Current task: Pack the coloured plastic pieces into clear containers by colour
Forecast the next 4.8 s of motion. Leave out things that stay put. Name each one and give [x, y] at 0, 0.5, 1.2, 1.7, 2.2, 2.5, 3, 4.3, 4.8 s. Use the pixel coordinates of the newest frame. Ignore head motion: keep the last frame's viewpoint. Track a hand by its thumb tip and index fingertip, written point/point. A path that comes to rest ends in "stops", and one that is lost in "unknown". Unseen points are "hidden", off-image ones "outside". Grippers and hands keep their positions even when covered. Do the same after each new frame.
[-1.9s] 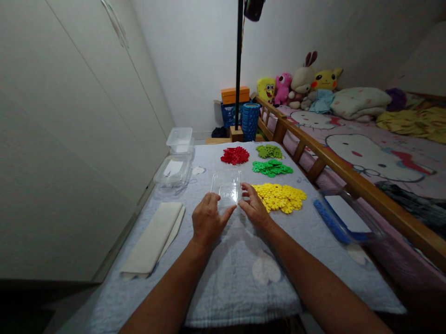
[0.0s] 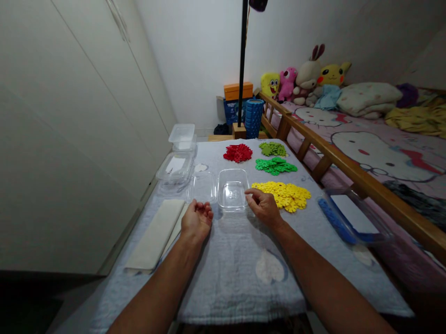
yellow plastic snowflake piece: hidden hidden [265, 190] [247, 190] [239, 206] stops
yellow plastic snowflake piece: hidden hidden hidden hidden hidden hidden [256, 196] [233, 203] [233, 203]
right hand: [247, 198]/[243, 197] [268, 185]/[263, 181] [263, 192]/[260, 191] [254, 189]/[249, 188] [243, 199]/[238, 202] [247, 196]/[242, 197] [256, 197]/[255, 195] [260, 190]/[254, 189] [258, 206]/[255, 204]

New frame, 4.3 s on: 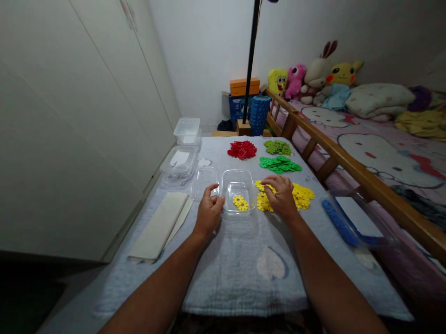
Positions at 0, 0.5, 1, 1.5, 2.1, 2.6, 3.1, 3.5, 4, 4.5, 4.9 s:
yellow plastic snowflake piece: hidden [260, 203] [263, 197] [237, 199] [233, 206] [233, 206] hidden hidden hidden hidden hidden
yellow plastic snowflake piece: hidden hidden hidden hidden [262, 199] [263, 190] [239, 199] hidden hidden hidden hidden
yellow plastic snowflake piece: hidden hidden hidden hidden hidden hidden hidden hidden [262, 196] [246, 195] hidden
right hand: [264, 188]/[258, 186] [261, 204]/[258, 201] [264, 191]/[265, 193] [245, 197]/[239, 196] [263, 200]/[261, 197] [266, 187]/[264, 190] [246, 198]/[243, 200] [269, 188]/[264, 185] [262, 196]/[260, 197] [251, 193]/[251, 194] [250, 193]/[244, 192]

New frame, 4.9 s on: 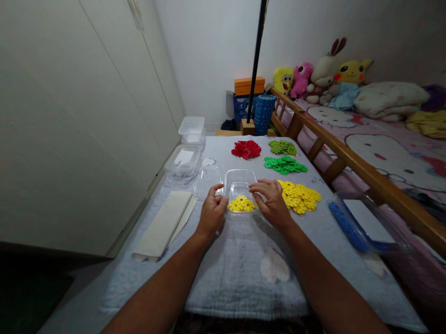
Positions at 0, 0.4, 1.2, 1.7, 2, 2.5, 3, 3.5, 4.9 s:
yellow plastic snowflake piece: hidden hidden [259, 187] [249, 201] hidden hidden hidden hidden hidden
yellow plastic snowflake piece: hidden hidden hidden hidden [264, 185] [262, 188] [264, 186] [242, 200] hidden
right hand: [255, 193]/[249, 192] [271, 189]/[267, 182] [265, 186]/[260, 183] [254, 196]/[250, 198] [273, 186]/[267, 180] [263, 193]/[259, 193] [269, 185]/[264, 185] [248, 198]/[245, 200] [271, 184]/[268, 187]

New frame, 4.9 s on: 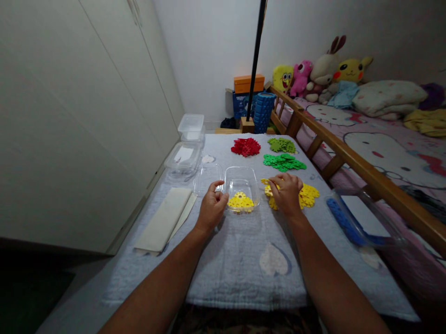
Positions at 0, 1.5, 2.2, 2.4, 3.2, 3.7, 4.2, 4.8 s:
yellow plastic snowflake piece: hidden [269, 190] [263, 182] [249, 189] hidden hidden hidden hidden
yellow plastic snowflake piece: hidden hidden hidden hidden hidden hidden [274, 191] [255, 187]
right hand: [270, 181]/[267, 184] [270, 192]/[270, 189] [267, 182]/[264, 180] [254, 188]/[253, 189] [278, 182]/[273, 181] [279, 199]/[278, 193] [276, 191]/[275, 191] [261, 186]/[262, 191]

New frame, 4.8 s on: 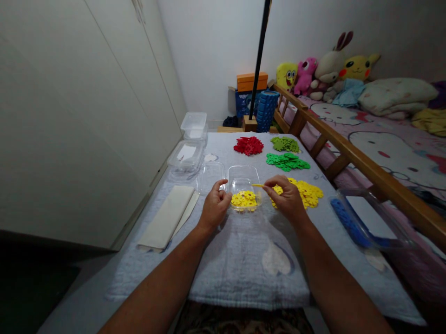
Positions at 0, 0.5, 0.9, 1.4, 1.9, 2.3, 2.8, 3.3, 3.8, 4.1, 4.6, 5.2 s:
yellow plastic snowflake piece: [259, 186] [250, 195] hidden hidden hidden hidden hidden hidden hidden hidden hidden hidden
yellow plastic snowflake piece: hidden hidden hidden [275, 195] [252, 188] hidden hidden hidden hidden hidden hidden hidden
yellow plastic snowflake piece: hidden hidden hidden hidden hidden hidden [277, 203] [272, 189] [247, 191] hidden hidden hidden
right hand: [264, 185]/[266, 190] [263, 186]/[260, 188] [278, 195]/[277, 191] [277, 194]/[279, 196] [257, 187]/[255, 190] [272, 181]/[270, 184] [280, 205]/[275, 201] [273, 189]/[278, 192] [249, 187]/[249, 190] [261, 183]/[258, 183] [273, 191]/[274, 188] [268, 190]/[268, 185]

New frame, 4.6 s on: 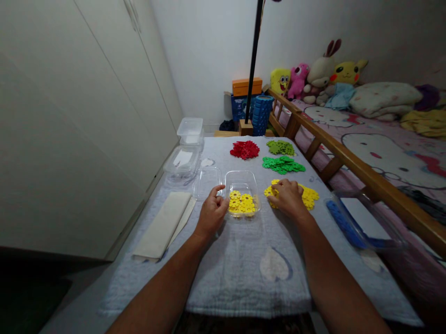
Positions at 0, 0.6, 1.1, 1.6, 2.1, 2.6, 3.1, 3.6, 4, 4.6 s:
yellow plastic snowflake piece: [269, 193] [265, 190] [249, 189] [245, 192] [245, 192] hidden hidden hidden hidden hidden
yellow plastic snowflake piece: hidden hidden hidden hidden [268, 197] [262, 190] [245, 188] hidden hidden hidden
yellow plastic snowflake piece: hidden hidden hidden hidden hidden hidden hidden [274, 202] [271, 197] [248, 182]
right hand: [270, 195]/[271, 192] [264, 194]/[264, 189] [251, 195]/[250, 186] [275, 189]/[274, 186] [270, 197]/[270, 200] [264, 188]/[261, 187] [258, 184]/[254, 180] [277, 200]/[276, 198] [273, 192]/[272, 195] [255, 183]/[251, 185]

